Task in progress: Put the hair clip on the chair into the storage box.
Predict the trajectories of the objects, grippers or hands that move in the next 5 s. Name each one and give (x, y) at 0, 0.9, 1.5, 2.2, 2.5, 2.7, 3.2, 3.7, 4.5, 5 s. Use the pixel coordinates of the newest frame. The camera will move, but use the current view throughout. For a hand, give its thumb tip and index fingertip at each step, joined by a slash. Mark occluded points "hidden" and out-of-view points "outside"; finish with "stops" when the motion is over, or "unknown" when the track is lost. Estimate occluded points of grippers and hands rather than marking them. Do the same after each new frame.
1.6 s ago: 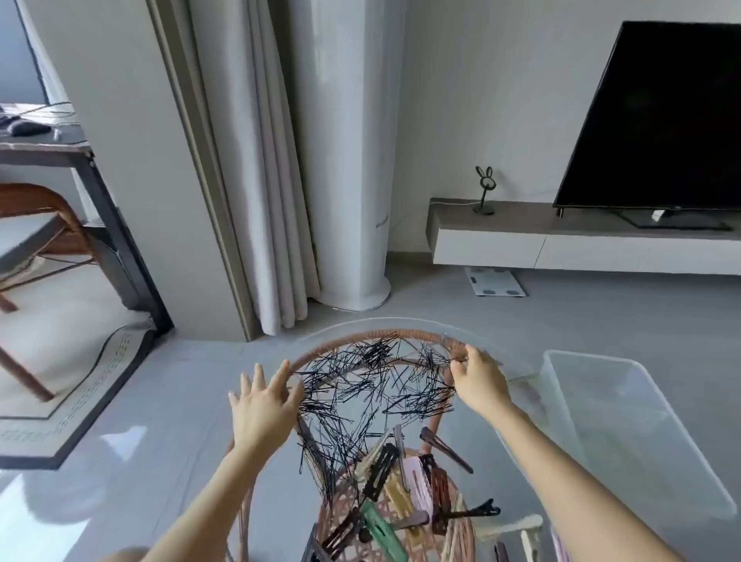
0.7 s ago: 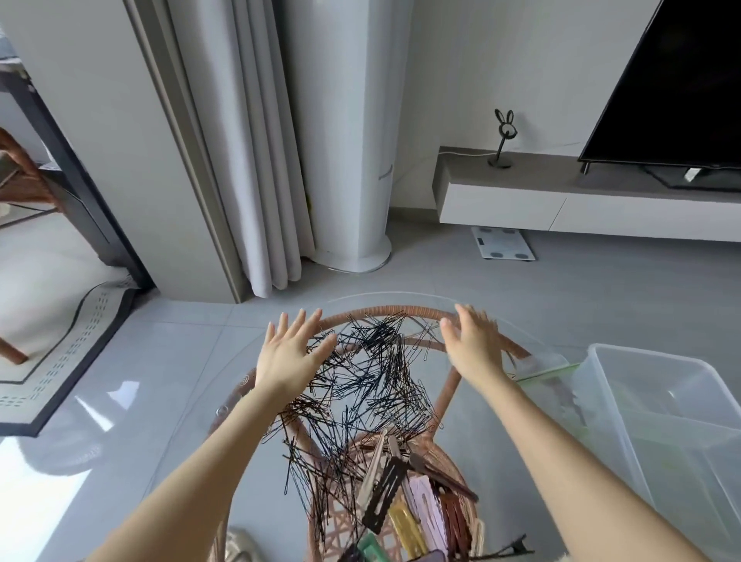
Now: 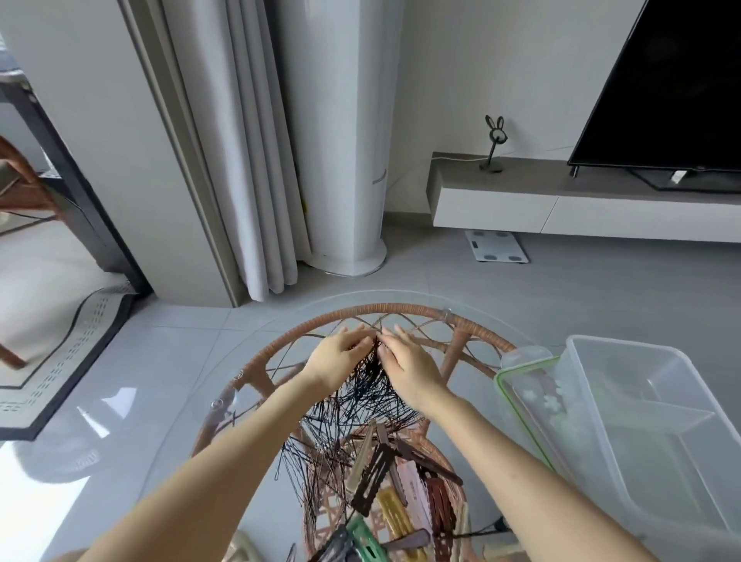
clear plastic storage box: (654, 435) (654, 435) (654, 435) (654, 435) (657, 426) (635, 432) (570, 448) (582, 473) stops
green-rimmed box lid: (573, 435) (573, 435) (573, 435) (573, 435) (573, 435) (564, 436) (543, 470) (560, 495) stops
bunch of assorted colorful hair clips: (394, 504) (394, 504) (391, 526) (394, 546) outside outside outside outside outside outside
left hand: (370, 338)/(377, 328) outside/(308, 511) (386, 520)/(374, 477) outside outside/(472, 535) outside/(470, 522) outside/(401, 517) outside outside (486, 506)/(483, 498)
right hand: (379, 342)/(377, 326) outside/(509, 525) outside/(413, 511) (473, 489)/(460, 458) (607, 463)/(655, 464) (592, 483)/(605, 500) (520, 520)/(544, 494) outside outside/(421, 555) (603, 477)/(598, 470)

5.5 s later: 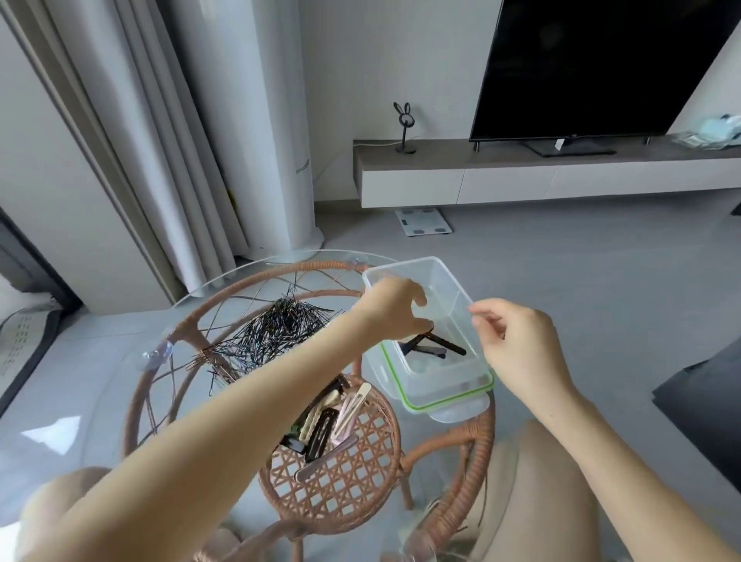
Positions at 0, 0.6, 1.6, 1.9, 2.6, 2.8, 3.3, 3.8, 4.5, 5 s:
bunch of assorted colorful hair clips: (324, 419) (294, 404) (288, 413) (288, 413) (288, 413) (288, 413) (284, 406) (302, 391) stops
left hand: (428, 321)/(421, 303) (283, 487)/(297, 430) (327, 318)/(345, 314) (434, 290)/(449, 293) (322, 516)/(332, 425) (312, 548)/(321, 467) (264, 478)/(294, 455) (271, 458)/(287, 443) (415, 322)/(433, 319) (296, 342)/(305, 326)
right hand: (479, 321)/(467, 311) (335, 457)/(325, 407) (428, 331)/(422, 327) (487, 305)/(477, 305) (385, 436)/(317, 409) (370, 422)/(288, 399) (350, 409)/(325, 404) (379, 369)/(357, 351) (488, 304)/(463, 294) (351, 403)/(339, 354)

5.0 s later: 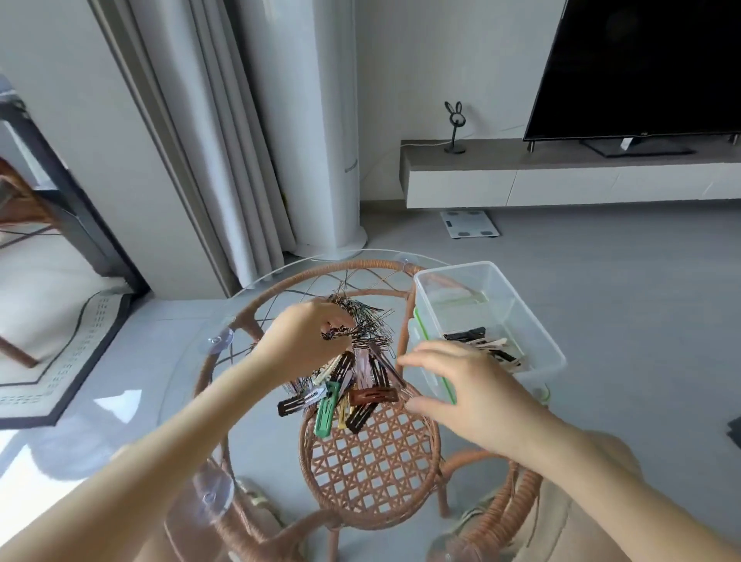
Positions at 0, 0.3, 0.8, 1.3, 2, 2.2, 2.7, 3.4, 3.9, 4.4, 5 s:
bunch of assorted colorful hair clips: (351, 390) (338, 392) (341, 382) (343, 379) (484, 355) stops
left hand: (349, 336)/(357, 322) (331, 432)/(311, 376) (313, 395)/(312, 401) (301, 362)/(298, 375) (453, 330)/(456, 338) (474, 345)/(489, 326) (360, 408)/(360, 391) (371, 438)/(382, 414) (345, 454)/(343, 436) (398, 363)/(387, 358) (501, 316)/(484, 330)
right hand: (403, 401)/(392, 352) (324, 440)/(360, 340) (370, 412)/(366, 391) (412, 359)/(405, 342) (538, 310)/(527, 307) (522, 314)/(512, 308) (374, 402)/(377, 357) (358, 391)/(376, 389) (374, 398)/(399, 402) (489, 316)/(515, 334) (541, 306)/(531, 307)

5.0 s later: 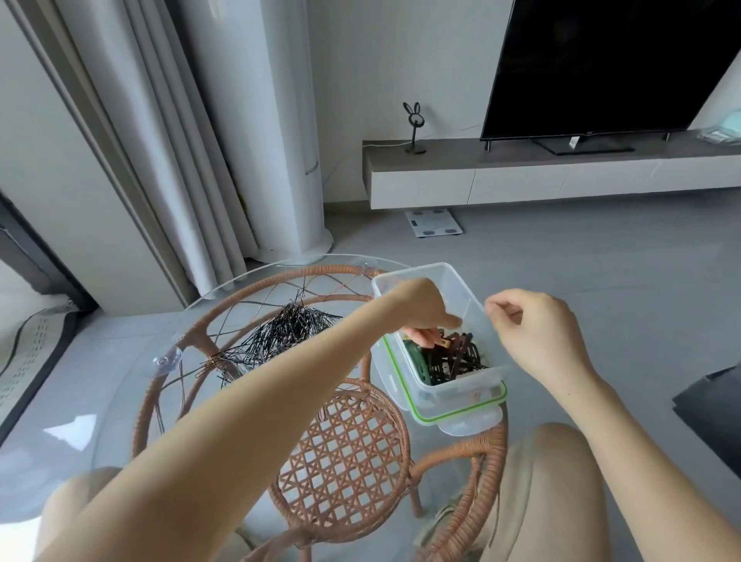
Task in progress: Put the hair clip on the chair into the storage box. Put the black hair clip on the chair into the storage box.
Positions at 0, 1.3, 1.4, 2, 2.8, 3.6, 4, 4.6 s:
pile of black bobby pins: (284, 334) (284, 334) (284, 334) (284, 334) (284, 334) (279, 356) (282, 365) (269, 421)
left hand: (457, 317)/(441, 333) (302, 343)/(306, 341) (357, 335)/(359, 333) (310, 372)/(297, 380) (358, 305)/(358, 324) (292, 279)/(299, 271) (285, 313)/(303, 312) (268, 349)/(277, 346)
right hand: (493, 306)/(484, 308) (387, 316)/(393, 305) (447, 308)/(451, 293) (402, 324)/(397, 332) (403, 319)/(394, 312) (305, 289)/(328, 276) (304, 299)/(300, 300) (288, 347)/(299, 336)

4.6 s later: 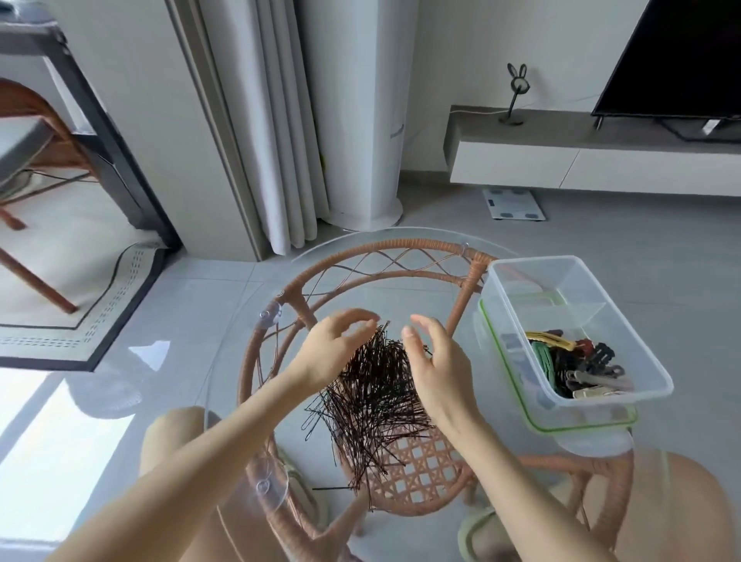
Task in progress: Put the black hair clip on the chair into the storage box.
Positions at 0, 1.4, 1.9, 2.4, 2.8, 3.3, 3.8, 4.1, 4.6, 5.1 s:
pile of black bobby pins: (370, 396) (374, 395) (374, 395) (374, 395) (374, 395) (374, 395) (373, 373) (371, 366) (375, 367) (373, 376)
left hand: (377, 323)/(382, 321) (348, 311)/(345, 315) (405, 247)/(395, 256) (555, 232)/(552, 242) (552, 294)/(546, 272) (411, 376)/(350, 336) (382, 413)/(355, 368) (361, 383)/(348, 376) (359, 345)/(352, 346) (357, 316)/(356, 316)
right hand: (404, 326)/(409, 314) (449, 297)/(454, 305) (528, 297)/(526, 290) (607, 269)/(593, 274) (610, 274)/(599, 277) (454, 449)/(432, 340) (393, 400)/(376, 338) (395, 381)/(376, 348) (411, 339)/(401, 321) (472, 256)/(462, 234)

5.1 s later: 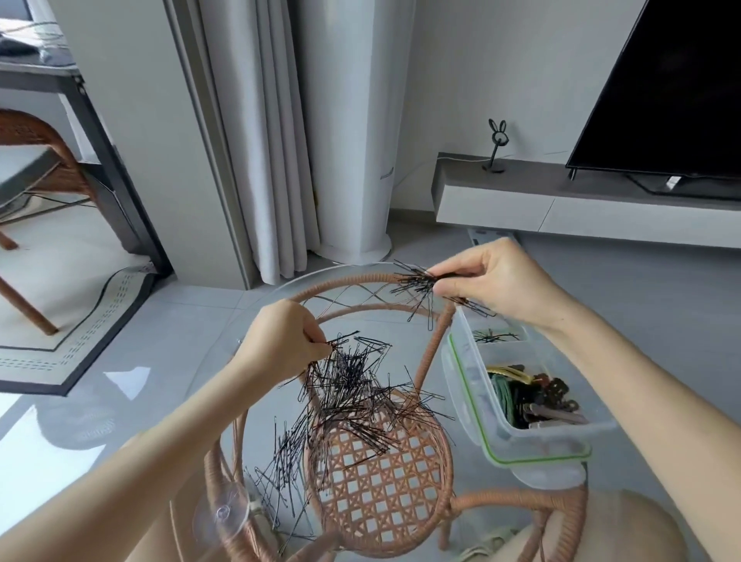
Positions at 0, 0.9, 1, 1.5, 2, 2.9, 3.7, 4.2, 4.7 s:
pile of black bobby pins: (342, 400) (342, 400) (342, 400) (342, 400) (342, 400) (349, 385) (347, 425) (343, 427) (343, 413)
left hand: (329, 343)/(328, 343) (457, 270)/(453, 272) (486, 263)/(481, 262) (509, 320)/(510, 323) (490, 307)/(491, 297) (350, 398)/(339, 352) (342, 366)/(359, 369) (342, 477)/(333, 393) (334, 408)/(298, 384)
right hand: (433, 291)/(423, 270) (498, 316)/(487, 311) (525, 295)/(512, 290) (590, 301)/(576, 294) (522, 331)/(515, 312) (342, 410)/(361, 349) (373, 383)/(357, 369) (341, 487)/(369, 392) (341, 445)/(380, 415)

